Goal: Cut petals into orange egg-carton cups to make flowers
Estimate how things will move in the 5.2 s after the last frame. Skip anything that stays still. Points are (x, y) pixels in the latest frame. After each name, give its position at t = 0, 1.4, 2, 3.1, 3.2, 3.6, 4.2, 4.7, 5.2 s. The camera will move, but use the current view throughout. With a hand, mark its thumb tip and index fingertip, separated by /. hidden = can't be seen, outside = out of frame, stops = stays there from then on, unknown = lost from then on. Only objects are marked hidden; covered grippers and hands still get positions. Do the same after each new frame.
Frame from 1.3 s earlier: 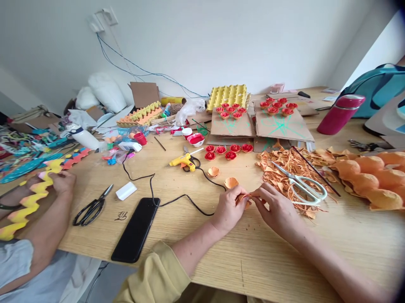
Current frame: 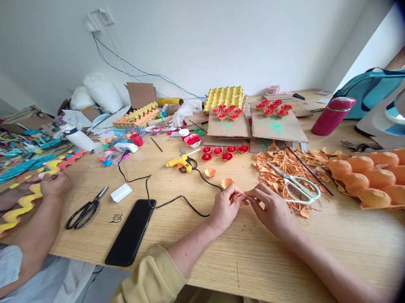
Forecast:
left hand: (245, 195)/(244, 198) (242, 196)/(243, 196) (240, 196)/(242, 195) (247, 202)/(246, 187) (245, 200)/(245, 190) (241, 199)/(245, 193) stops

